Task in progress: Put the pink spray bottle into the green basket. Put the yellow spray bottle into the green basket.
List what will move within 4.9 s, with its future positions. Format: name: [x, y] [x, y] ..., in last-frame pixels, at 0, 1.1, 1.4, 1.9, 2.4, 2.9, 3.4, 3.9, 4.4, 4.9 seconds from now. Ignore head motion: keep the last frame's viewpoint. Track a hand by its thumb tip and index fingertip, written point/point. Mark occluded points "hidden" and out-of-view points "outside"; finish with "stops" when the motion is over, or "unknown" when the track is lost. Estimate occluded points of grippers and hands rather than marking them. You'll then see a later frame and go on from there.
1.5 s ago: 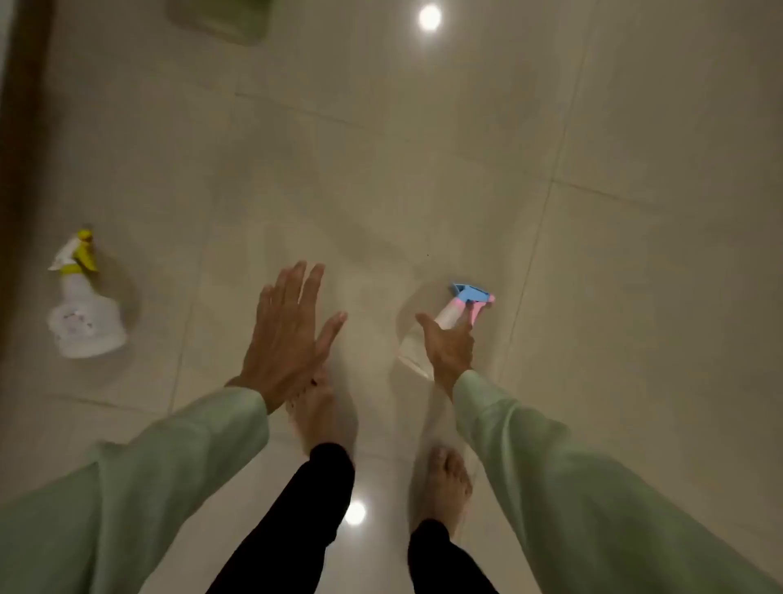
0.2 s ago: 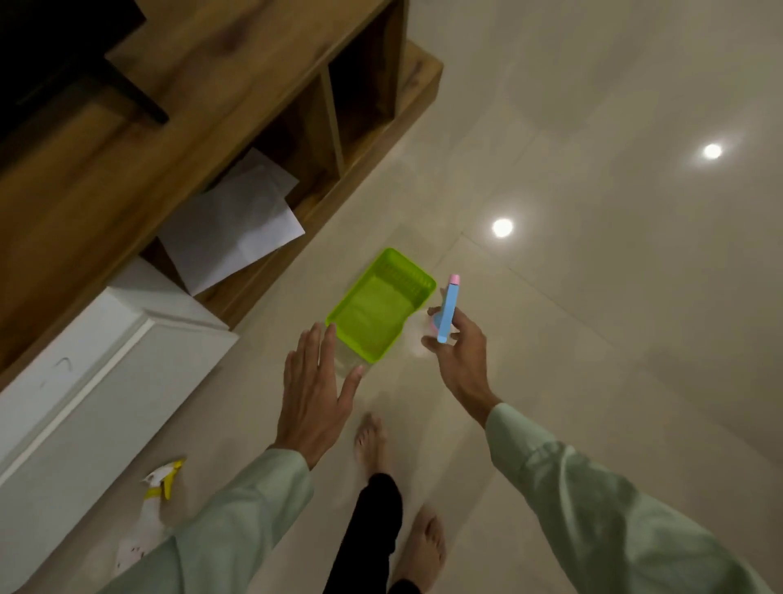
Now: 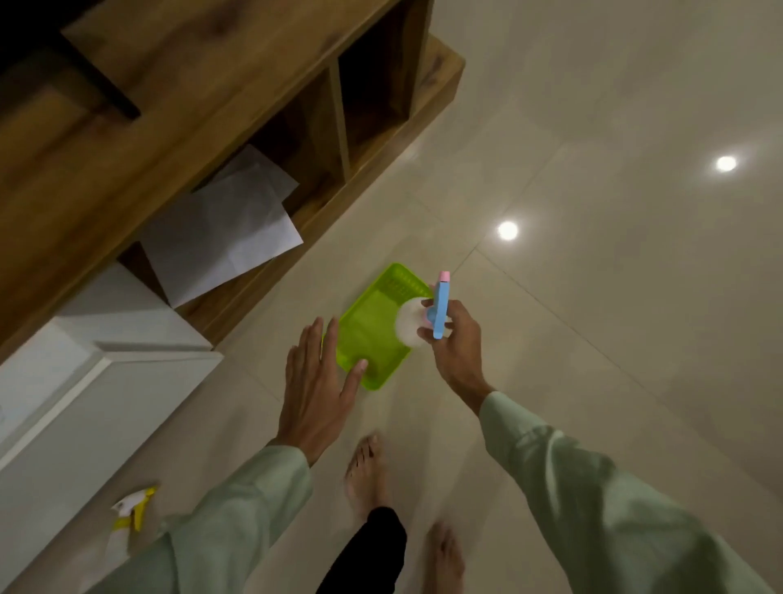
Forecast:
spray bottle with pink and blue trigger: [425, 318] [399, 295] stops
spray bottle with yellow trigger: [119, 541] [119, 541] [119, 541] [119, 541] [118, 562] [135, 592] [314, 396] [352, 337] stops
left hand: [361, 360]/[334, 320] [309, 387]/[269, 354] [175, 556]/[120, 520] outside outside outside [210, 504]/[184, 467] [286, 393]/[264, 367] [278, 397]/[255, 370] outside
right hand: [421, 333]/[424, 306] [403, 352]/[407, 302] [276, 481]/[275, 415] outside [68, 572]/[121, 528] outside/[122, 572] [307, 406]/[305, 385] [356, 345]/[351, 329] [366, 358]/[370, 320] [200, 499]/[183, 447]

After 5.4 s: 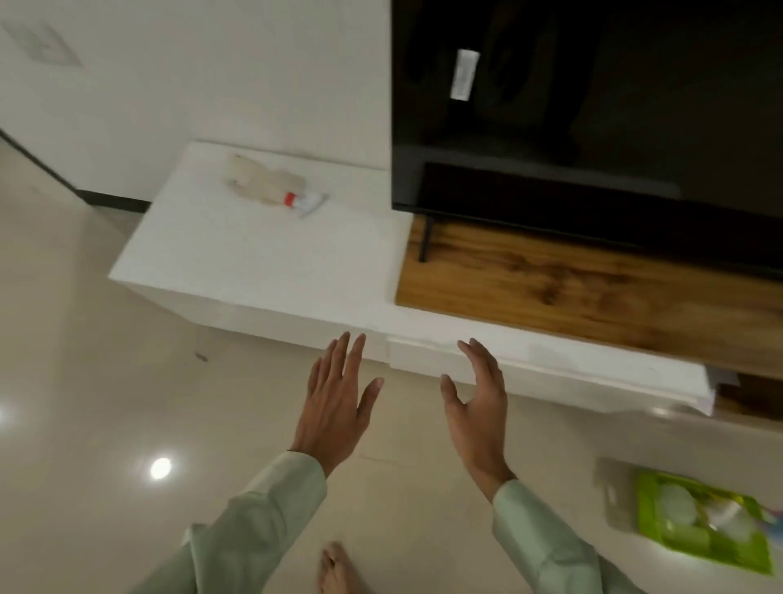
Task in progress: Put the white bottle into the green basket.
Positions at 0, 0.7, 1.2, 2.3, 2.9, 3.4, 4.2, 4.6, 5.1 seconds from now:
white spray bottle with red collar: [272, 187] [272, 187] [265, 185] [603, 436] outside [774, 561] [734, 535] stops
left hand: [377, 377]/[358, 334] [224, 209]/[208, 186] [212, 186]/[199, 164] [532, 377]/[532, 334] [774, 519]/[766, 478] [771, 525]/[752, 489] [744, 520]/[725, 488] stops
right hand: [445, 378]/[460, 341] [267, 212]/[287, 189] [272, 205]/[276, 181] [614, 495]/[631, 456] outside outside [761, 558]/[751, 552] [762, 561]/[743, 537] [759, 544]/[759, 543]

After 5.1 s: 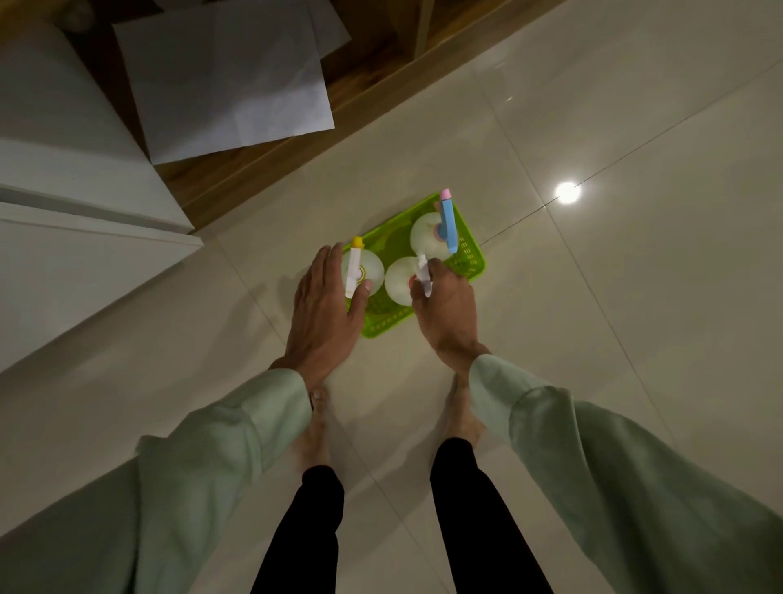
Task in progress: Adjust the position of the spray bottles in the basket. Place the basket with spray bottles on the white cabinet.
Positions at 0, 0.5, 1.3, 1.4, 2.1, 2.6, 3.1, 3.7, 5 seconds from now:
spray bottle with yellow trigger: [362, 272] [362, 272] [360, 265] [360, 265] [358, 268] [358, 268] [358, 268] [342, 265] hidden
left hand: [365, 282]/[339, 245] [364, 275]/[336, 254] [358, 262]/[346, 269] [358, 261]/[346, 266] [354, 280]/[328, 281] [336, 287]/[329, 285] [356, 301]/[324, 283] [329, 316]/[310, 266] unknown
right hand: [418, 281]/[425, 276] [427, 256]/[454, 247] [444, 224]/[438, 219] [439, 226]/[442, 220] [417, 287]/[420, 279] [435, 266]/[457, 245] [466, 251]/[466, 223] [486, 252]/[470, 233] unknown

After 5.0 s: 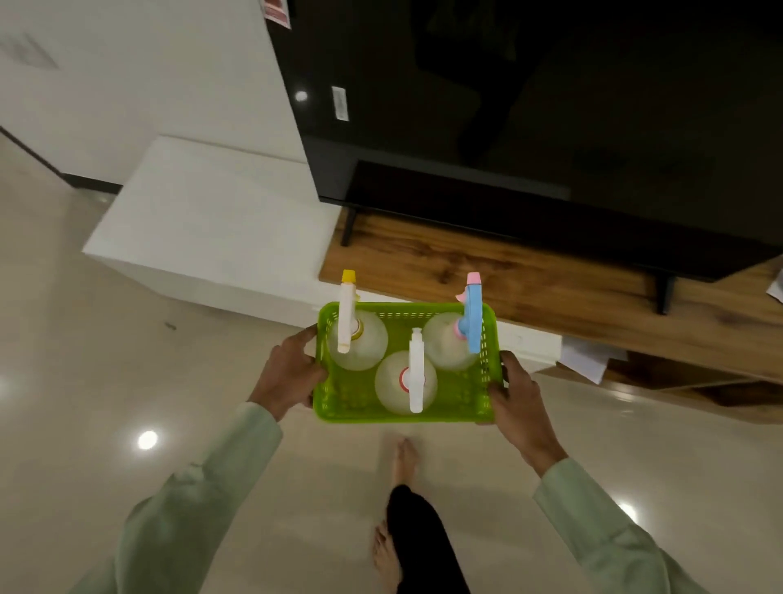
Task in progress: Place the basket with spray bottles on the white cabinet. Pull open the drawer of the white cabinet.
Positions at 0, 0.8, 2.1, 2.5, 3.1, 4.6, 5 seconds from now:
spray bottle with pink and blue trigger: [456, 336] [273, 220] [240, 214] [240, 214] [240, 214] [240, 214] [235, 209]
spray bottle with yellow trigger: [356, 336] [200, 226] [190, 202] stops
white spray bottle with red collar: [409, 381] [225, 245] [189, 223] stops
green plastic basket: [407, 364] [236, 243] [212, 225] stops
white cabinet drawer: [220, 296] [220, 296] [220, 296] [220, 296] [240, 305] [187, 338] [187, 338]
left hand: [317, 379]/[325, 327] [145, 237]/[163, 209] [100, 242]/[106, 240] [158, 286]/[177, 297] [166, 294]/[194, 298] [97, 242]/[99, 233] [123, 226]/[139, 214]
right hand: [500, 389]/[483, 365] [291, 247]/[285, 227] [208, 276]/[214, 277] [248, 312]/[243, 311] [271, 317]/[261, 314] [203, 253]/[224, 248] [224, 242]/[227, 224]

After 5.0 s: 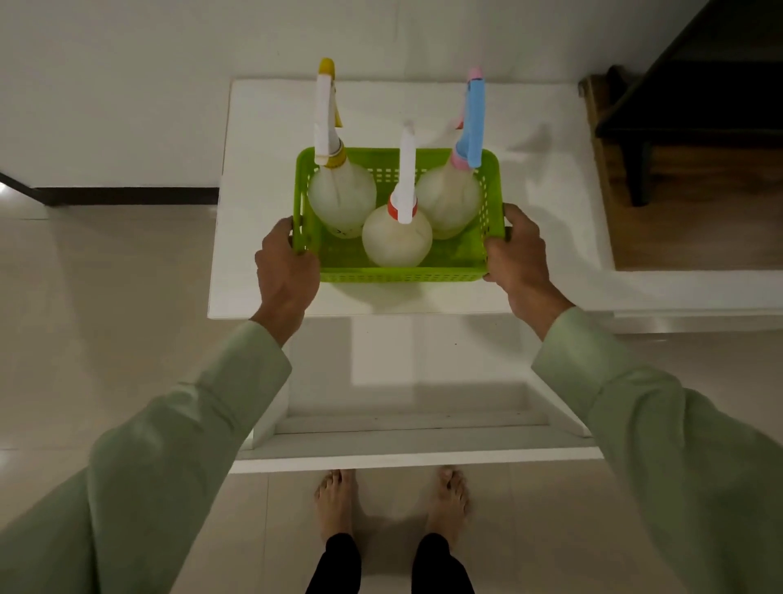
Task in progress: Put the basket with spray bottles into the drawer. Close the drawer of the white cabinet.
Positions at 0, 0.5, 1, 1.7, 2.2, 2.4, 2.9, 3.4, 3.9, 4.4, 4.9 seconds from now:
spray bottle with pink and blue trigger: [454, 184] [480, 300] [471, 359] [444, 355] [442, 356] [441, 358] [442, 360] [442, 360] [441, 338] hidden hidden
spray bottle with yellow trigger: [339, 182] [350, 302] [363, 357] [364, 358] [366, 359] [366, 360] [369, 360] [369, 360] [369, 340] hidden hidden
white spray bottle with red collar: [399, 224] [419, 360] [418, 405] [407, 393] [404, 389] [403, 392] [406, 392] [406, 392] [405, 370] [405, 322] hidden
green plastic basket: [399, 217] [417, 336] [416, 389] [406, 379] [405, 376] [404, 377] [407, 378] [407, 378] [407, 357] [383, 326] hidden
white cabinet drawer: [410, 398] [410, 398] [410, 398] [410, 398] [410, 398] [410, 398] [410, 398] [420, 401] [416, 380] [415, 336] [413, 319]
left hand: [298, 260]/[309, 230] [312, 384]/[315, 348] [328, 429]/[335, 401] [342, 409]/[338, 392] [346, 405]/[342, 389] [346, 403]/[343, 385] [345, 414]/[335, 389] [333, 460]/[302, 467] [333, 427]/[318, 425] [335, 350]/[312, 348] [341, 336]/[323, 320]
right hand: [496, 247]/[479, 214] [524, 374]/[513, 323] [506, 422]/[497, 391] [480, 387]/[478, 375] [474, 382]/[470, 375] [470, 384]/[468, 376] [477, 413]/[474, 384] [513, 452]/[548, 454] [499, 429]/[507, 413] [484, 344]/[495, 338] [486, 327]/[490, 311]

